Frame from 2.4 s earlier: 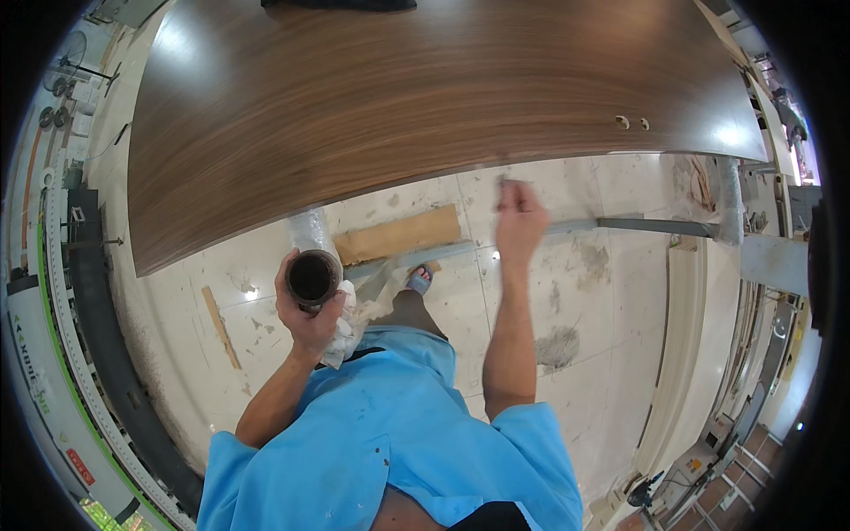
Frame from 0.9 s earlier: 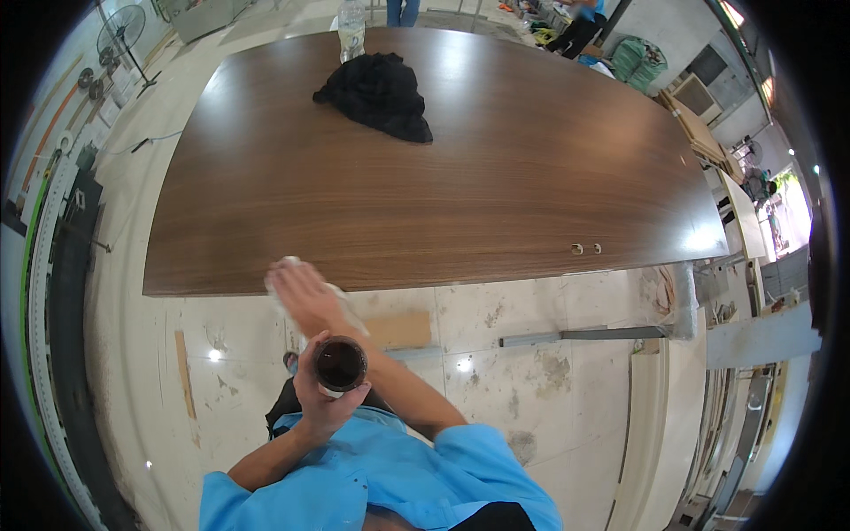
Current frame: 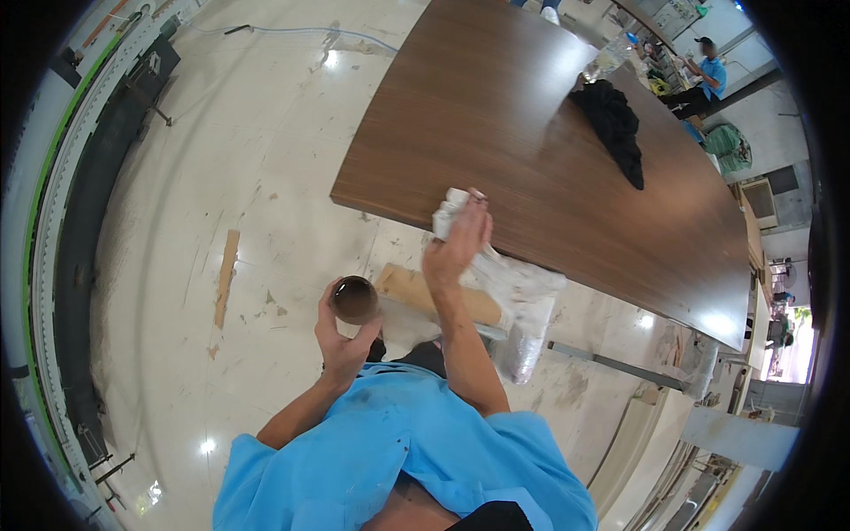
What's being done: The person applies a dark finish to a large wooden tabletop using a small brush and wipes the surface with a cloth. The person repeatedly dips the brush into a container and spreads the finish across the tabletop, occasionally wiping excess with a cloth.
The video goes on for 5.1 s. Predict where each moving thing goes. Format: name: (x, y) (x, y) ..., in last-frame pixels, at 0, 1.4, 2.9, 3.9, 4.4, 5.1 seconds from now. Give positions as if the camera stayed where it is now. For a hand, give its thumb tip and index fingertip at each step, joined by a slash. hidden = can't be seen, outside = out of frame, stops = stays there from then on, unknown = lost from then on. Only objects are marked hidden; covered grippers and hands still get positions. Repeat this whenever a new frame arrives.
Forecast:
small jar of dark finish: (353, 300) (593, 382) (621, 340) (620, 335) (610, 331) (609, 333)
stained white cloth: (458, 223) (583, 420) (618, 373) (620, 366) (612, 362) (609, 362)
small thin brush: hidden hidden (654, 334) (643, 320) (625, 314) (656, 321)
left hand: (374, 319)/(342, 282) (597, 403)/(597, 365) (620, 353)/(623, 320) (622, 348)/(620, 315) (613, 345)/(609, 312) (612, 347)/(607, 315)
right hand: (451, 229)/(473, 195) (597, 406)/(605, 377) (653, 343)/(651, 341) (641, 326)/(641, 325) (627, 323)/(627, 323) (652, 327)/(648, 326)

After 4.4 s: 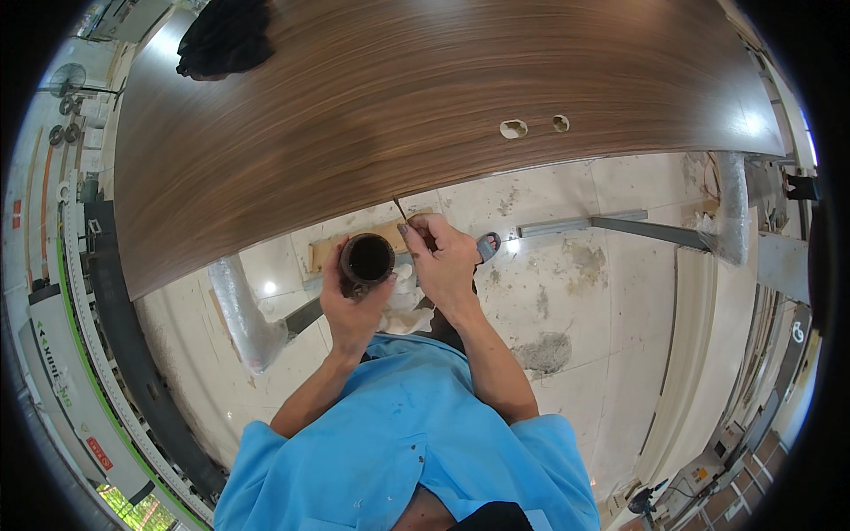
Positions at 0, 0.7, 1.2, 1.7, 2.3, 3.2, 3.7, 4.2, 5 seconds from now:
small jar of dark finish: (367, 262) (374, 263) (407, 248) (418, 242) (420, 240) (418, 235) (425, 233) (410, 240) (356, 257)
stained white cloth: (404, 305) (404, 304) (435, 296) (447, 292) (454, 283) (450, 285) (466, 273) (450, 282) (406, 294)
small thin brush: (402, 212) (523, 175) (530, 181) (557, 173) (567, 172) (586, 167) (551, 180) (514, 185) (439, 202)
left hand: (391, 277)/(344, 237) (396, 280)/(352, 239) (429, 268)/(388, 221) (442, 263)/(403, 214) (443, 260)/(404, 210) (441, 256)/(400, 201) (449, 254)/(409, 199) (435, 262)/(390, 209) (386, 273)/(335, 231)
right hand: (416, 224)/(422, 221) (514, 192)/(511, 191) (540, 191)/(543, 191) (555, 185)/(559, 189) (576, 183)/(582, 190) (581, 180)/(580, 187) (550, 186)/(560, 195) (514, 192)/(519, 199) (440, 212)/(454, 215)

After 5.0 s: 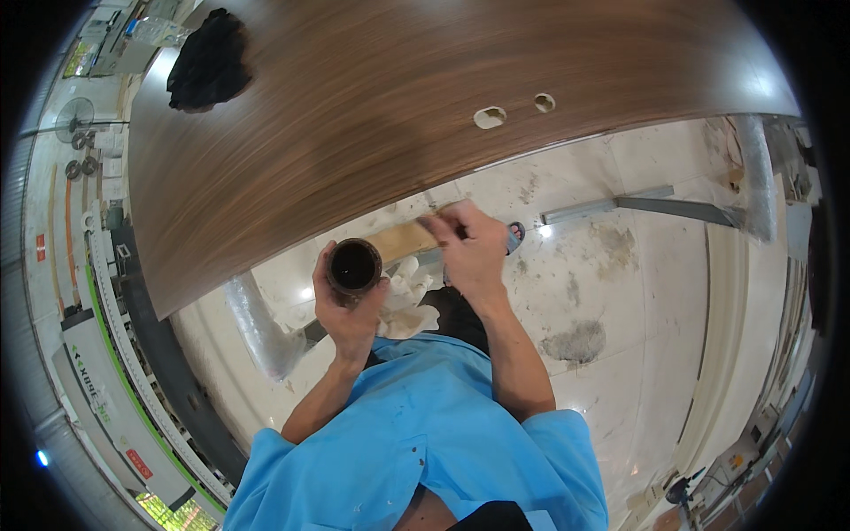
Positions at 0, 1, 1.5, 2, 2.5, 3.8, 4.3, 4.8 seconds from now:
small jar of dark finish: (353, 267) (306, 275) (284, 282) (333, 255) (291, 291) (384, 238) (399, 235) (399, 238)
stained white cloth: (406, 300) (361, 299) (331, 200) (654, 99) (302, 234) (429, 289) (440, 287) (443, 289)
small thin brush: (430, 203) hidden hidden (673, 83) hidden (572, 163) (563, 162) (583, 158)
left hand: (384, 281)/(330, 243) (335, 284)/(300, 265) (315, 295)/(281, 267) (368, 273)/(326, 242) (326, 299)/(273, 277) (414, 258)/(361, 209) (429, 255)/(378, 205) (429, 257)/(376, 209)
right hand: (432, 214)/(448, 215) (354, 300)/(350, 263) (345, 224)/(322, 207) (657, 130)/(658, 89) (322, 262)/(296, 245) (579, 182)/(575, 172) (572, 184)/(572, 174) (580, 183)/(579, 172)

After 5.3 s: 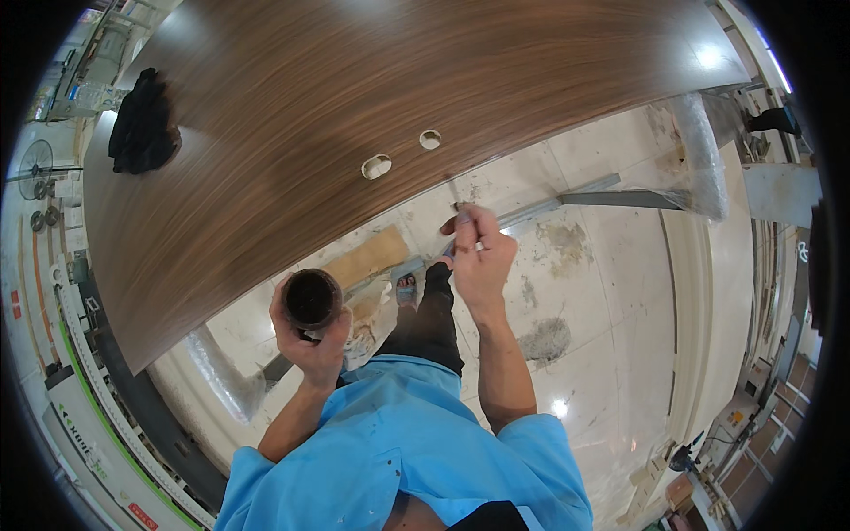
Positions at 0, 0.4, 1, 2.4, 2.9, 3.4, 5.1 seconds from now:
small jar of dark finish: (311, 300) (306, 305) (291, 312) (296, 308) (422, 252) (571, 183) (663, 189)
stained white cloth: (359, 340) (369, 325) (349, 326) (353, 350) (493, 270) hidden (652, 258)
small thin brush: (456, 194) (416, 212) (399, 220) (538, 146) (563, 157) hidden (655, 245)
left hand: (342, 313)/(288, 278) (337, 317)/(283, 284) (322, 322)/(267, 294) (327, 320)/(277, 289) (462, 265)/(394, 233) (592, 216)/(534, 158) (671, 217)/(649, 154)
right hand: (462, 217)/(456, 212) (427, 229)/(426, 223) (395, 244)/(394, 241) (521, 169)/(520, 169) (560, 184)/(552, 173) (567, 226)/(551, 209) (644, 241)/(649, 193)

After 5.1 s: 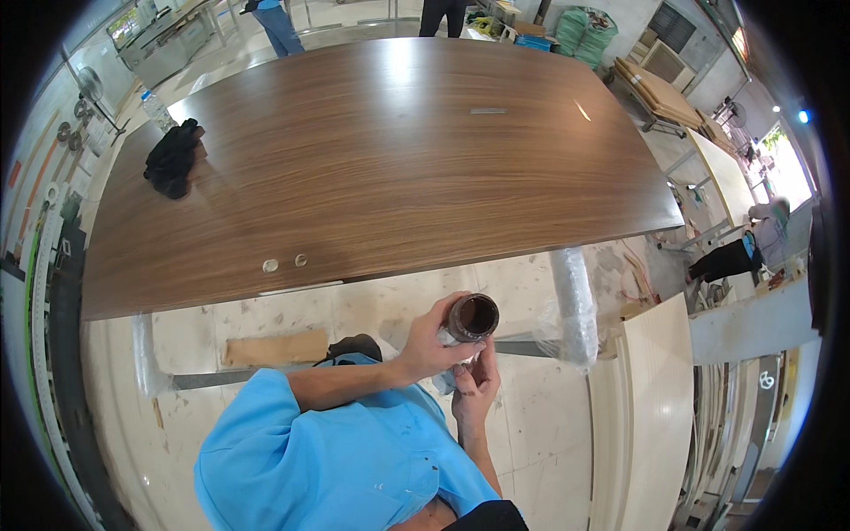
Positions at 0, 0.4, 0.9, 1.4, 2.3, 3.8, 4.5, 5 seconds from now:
small jar of dark finish: (471, 319) (454, 285) (385, 268) (391, 266) (378, 282) (350, 288) (306, 257) (295, 254)
stained white cloth: (449, 372) (418, 349) (353, 319) (357, 310) (368, 329) (364, 321) (330, 306) (322, 305)
small thin brush: (471, 368) (521, 326) (456, 292) (403, 273) (464, 297) (406, 282) (386, 287) (426, 280)
left hand: (477, 342)/(464, 290) (461, 314)/(448, 258) (393, 294)/(381, 239) (391, 291)/(381, 231) (386, 303)/(375, 249) (360, 312)/(344, 252) (325, 280)/(300, 235) (312, 276)/(291, 240)
right hand: (454, 360)/(480, 326) (519, 340)/(516, 333) (461, 310)/(462, 305) (415, 291)/(420, 281) (452, 315)/(455, 308) (412, 294)/(413, 293) (379, 295)/(385, 299) (415, 291)/(420, 293)

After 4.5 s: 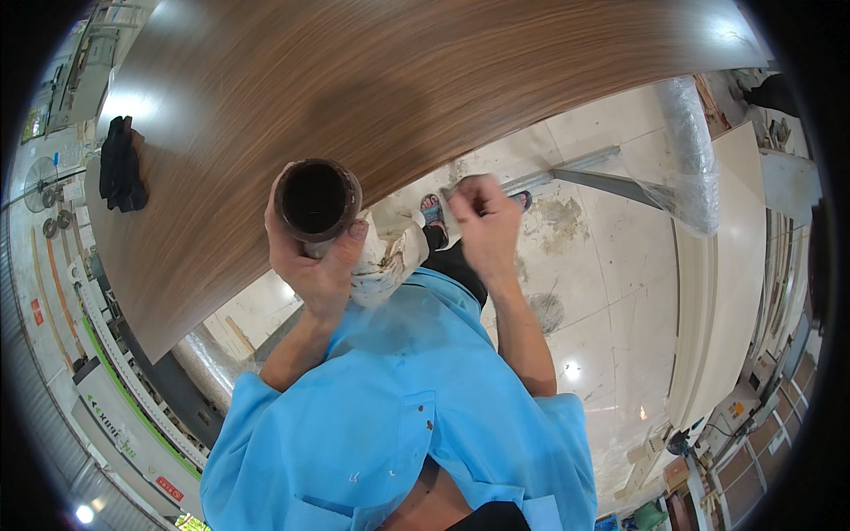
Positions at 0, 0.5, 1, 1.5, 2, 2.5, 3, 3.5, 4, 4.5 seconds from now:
small jar of dark finish: (316, 202) (299, 204) (316, 198) (306, 196) (267, 211) (254, 222) (270, 222) (313, 224) (335, 214) (332, 211)
stained white cloth: (385, 258) (373, 257) (395, 248) (393, 251) (352, 262) (333, 272) (350, 270) (393, 266) (414, 259) (415, 258)
small thin brush: (452, 177) (505, 149) (561, 125) (445, 178) (426, 187) (381, 217) (448, 180) (556, 123) (590, 107) (464, 171)
left hand: (360, 222)/(291, 174) (339, 223)/(284, 186) (356, 219)/(299, 175) (333, 216)/(291, 182) (294, 229)/(260, 203) (281, 241)/(247, 213) (305, 243)/(263, 209) (346, 247)/(296, 205) (371, 238)/(317, 193) (372, 234)/(310, 182)
right hand: (445, 193)/(455, 194) (493, 169)/(500, 169) (554, 143)/(552, 140) (454, 191)/(459, 188) (411, 207)/(423, 208) (398, 226)/(402, 224) (454, 191)/(457, 188) (550, 139)/(549, 142) (576, 128)/(577, 132) (485, 193)/(483, 176)

